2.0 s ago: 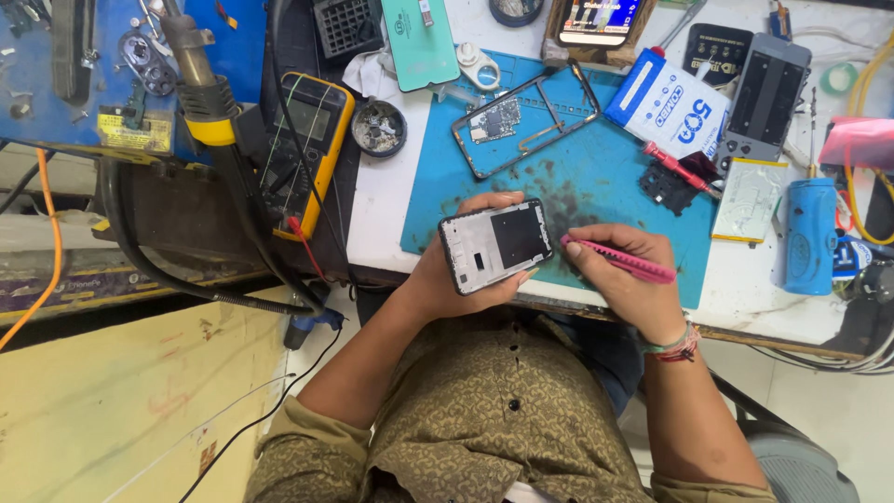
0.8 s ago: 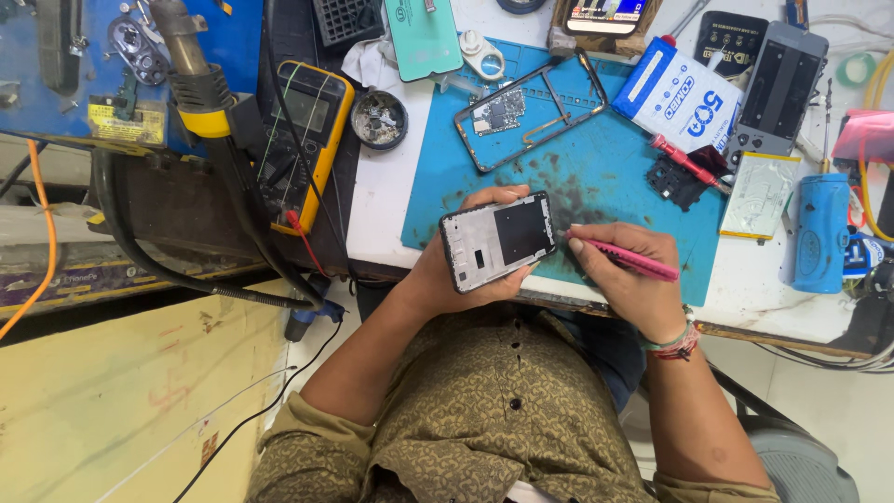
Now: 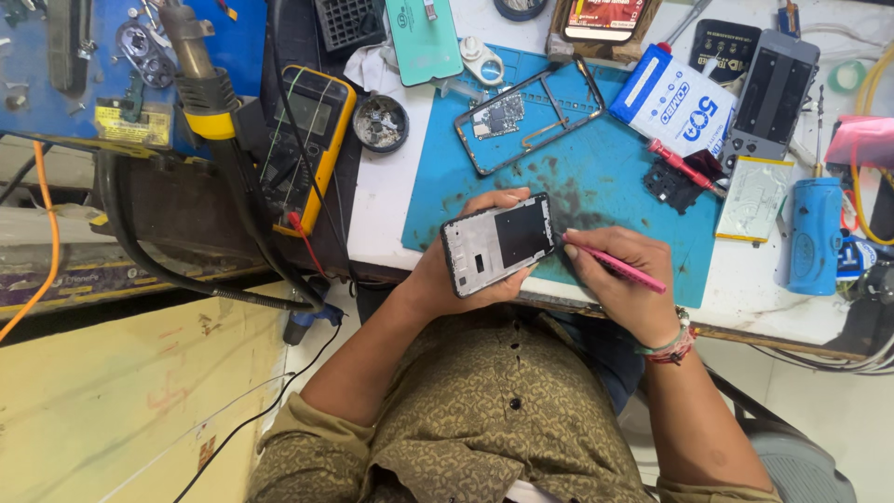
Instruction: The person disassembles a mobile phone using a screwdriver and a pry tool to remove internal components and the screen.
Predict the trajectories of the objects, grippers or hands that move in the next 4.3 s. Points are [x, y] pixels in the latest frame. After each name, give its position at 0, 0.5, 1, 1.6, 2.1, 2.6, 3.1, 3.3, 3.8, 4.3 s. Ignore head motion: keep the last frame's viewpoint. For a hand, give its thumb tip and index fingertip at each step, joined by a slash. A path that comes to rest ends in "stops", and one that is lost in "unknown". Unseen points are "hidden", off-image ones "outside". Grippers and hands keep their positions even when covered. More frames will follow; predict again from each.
phone chassis: [499, 245] [499, 244] [499, 244] [496, 244] [508, 259] [586, 247] [583, 243] [581, 241] [576, 242] [573, 244]
pink utility knife: [617, 265] [632, 262] [617, 244] [606, 250] [642, 266] [754, 268] hidden hidden hidden hidden
left hand: [525, 277]/[513, 198] [525, 280]/[515, 200] [524, 279]/[514, 200] [523, 280]/[510, 198] [542, 294]/[512, 223] [603, 254]/[616, 231] [534, 288]/[514, 193] [523, 276]/[512, 200] [508, 278]/[512, 204] [506, 277]/[510, 201]
right hand: [573, 251]/[571, 237] [578, 247]/[576, 235] [573, 223]/[575, 210] [564, 226]/[565, 213] [604, 233]/[608, 207] [781, 274]/[810, 227] [588, 268]/[582, 248] [543, 257]/[535, 240] [524, 256]/[519, 246] [518, 258]/[512, 246]

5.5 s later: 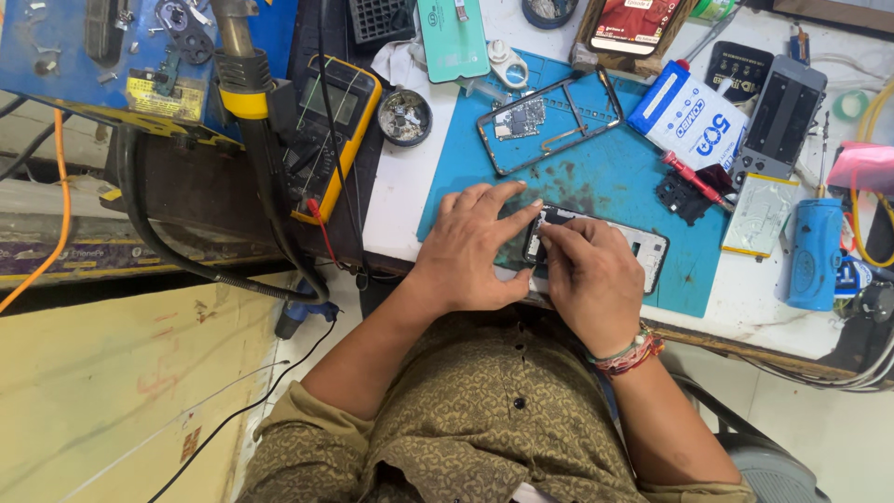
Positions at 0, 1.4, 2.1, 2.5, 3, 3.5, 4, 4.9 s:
left hand: [525, 278]/[535, 205] [524, 278]/[533, 206] [526, 277]/[534, 206] [525, 277]/[534, 206] [526, 277]/[535, 209] [524, 277]/[535, 208] [523, 276]/[533, 206] [534, 271]/[550, 183]
right hand: [550, 245]/[544, 230] [540, 266]/[532, 255] [539, 254]/[535, 240] [539, 253]/[535, 239] [538, 259]/[532, 244] [544, 261]/[538, 250] [537, 254]/[532, 242] [668, 243]/[669, 228]

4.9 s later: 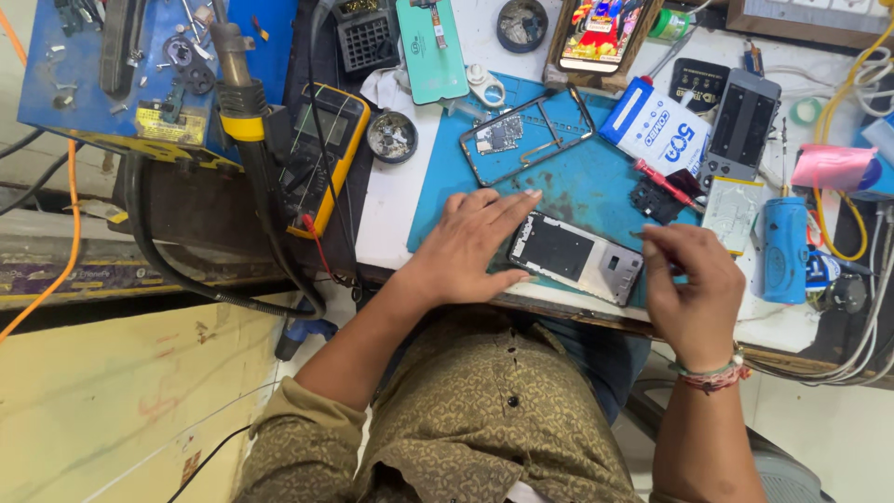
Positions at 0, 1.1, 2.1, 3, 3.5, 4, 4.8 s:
phone chassis: [576, 258] [576, 221] [562, 245] [551, 248] [550, 247] [543, 244] [546, 254]
blue and white combo box: [658, 130] [658, 130] [658, 130] [658, 130] [704, 100] [811, 22] [720, 113]
left hand: [523, 279]/[532, 195] [535, 222]/[516, 152] [521, 276]/[513, 196] [522, 283]/[509, 198] [519, 277]/[508, 197] [515, 274]/[501, 195] [597, 134]/[627, 125]
right hand: [646, 246]/[646, 233] [591, 287]/[619, 244] [592, 284]/[609, 288] [648, 147]/[691, 90] [706, 102]/[740, 82] [815, 56]/[841, 33] [757, 111]/[745, 41]

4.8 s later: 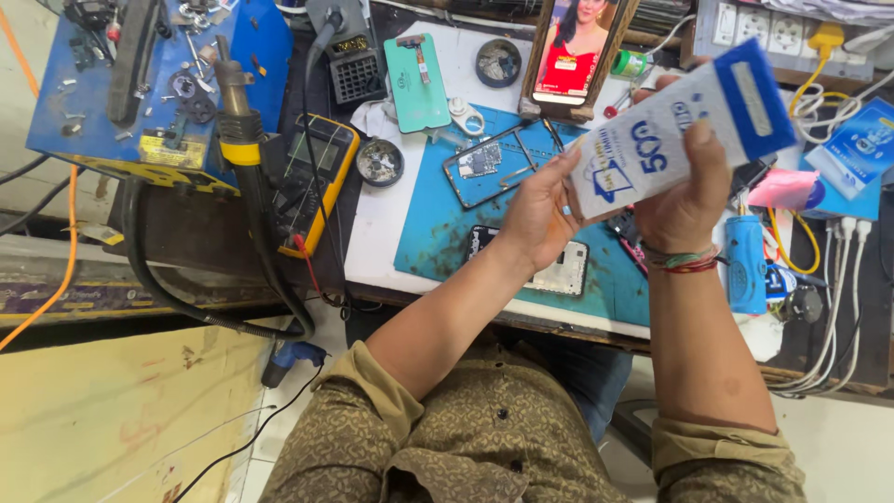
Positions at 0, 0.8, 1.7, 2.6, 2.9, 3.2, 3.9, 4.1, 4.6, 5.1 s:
phone chassis: [538, 263] [538, 263] [534, 253] [497, 242] [517, 252] [517, 252] [513, 261] [515, 259] [527, 260] [529, 258]
blue and white combo box: [677, 133] [723, 116] stops
replacement screen with orange flex cable: hidden [565, 230] [622, 240] [614, 276] [595, 262] [552, 260] [519, 258] [516, 257] [528, 259] [529, 257]
left hand: [573, 153]/[600, 145] [529, 185]/[545, 190] [495, 294]/[492, 207] [445, 246]/[468, 170] [481, 274]/[496, 185] [492, 286]/[507, 195] [487, 287]/[508, 192] [503, 250]/[504, 191] [489, 229]/[509, 194] [480, 221]/[496, 185]
right hand: [709, 130]/[697, 70] [652, 189]/[577, 215] [683, 266]/[612, 237] [603, 326]/[633, 264] [579, 322]/[607, 259] [543, 310]/[577, 254] [517, 315]/[534, 268] [517, 305]/[537, 265] [577, 288]/[562, 266] [577, 294]/[566, 278]

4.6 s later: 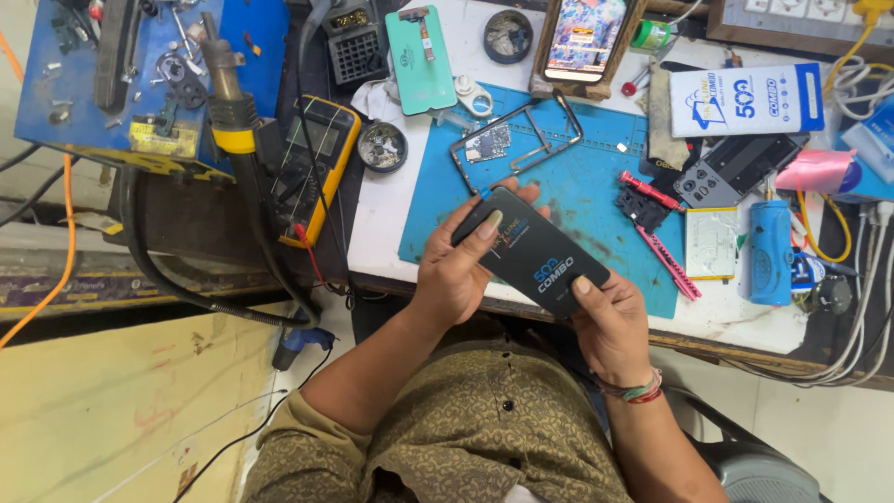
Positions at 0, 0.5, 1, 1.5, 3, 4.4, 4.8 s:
phone chassis: [531, 256] [531, 253] [502, 247] [520, 245] [539, 246] [529, 262] [425, 229]
replacement screen with orange flex cable: [532, 253] [533, 250] hidden hidden hidden hidden [462, 234]
left hand: [492, 222]/[513, 185] [482, 214]/[499, 176] [512, 238]/[528, 204] [503, 240]/[514, 213] [527, 260]/[530, 222] [517, 261]/[527, 234] [392, 224]/[426, 193]
right hand: [582, 282]/[567, 259] [582, 289]/[571, 271] [526, 323]/[560, 269] [558, 299]/[544, 279] [542, 241]/[568, 197] [540, 233]/[553, 199] [534, 266]/[522, 263]

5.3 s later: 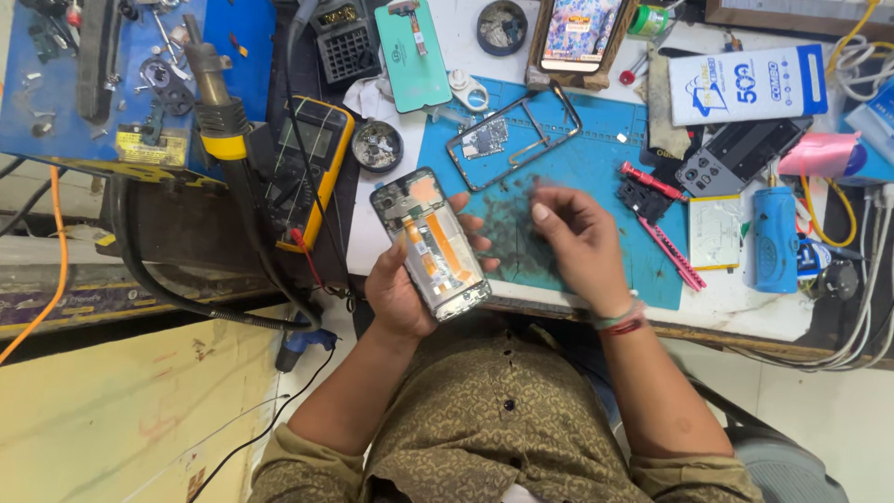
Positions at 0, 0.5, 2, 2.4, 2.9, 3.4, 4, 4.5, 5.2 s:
phone chassis: [430, 245] [467, 256] [501, 270] [494, 269] [498, 273] [514, 271] [526, 276] stops
white phone battery with yellow edges: [714, 232] [714, 232] [506, 288] [496, 286] [500, 288] [508, 287] [521, 293] stops
left hand: [391, 246]/[460, 197] [460, 247]/[503, 214] [442, 233]/[534, 234] [463, 236]/[532, 232] [515, 271]/[534, 239] [534, 291]/[545, 265] [546, 299]/[559, 273] [546, 299]/[558, 273] [547, 300]/[555, 293]
right hand: [542, 210]/[546, 189] [649, 223]/[680, 213] [536, 310]/[534, 307] [526, 308]/[521, 301] [560, 284]/[566, 256] [539, 255]/[532, 239] [553, 258]/[549, 242] [550, 262]/[546, 246] [545, 263]/[546, 246]

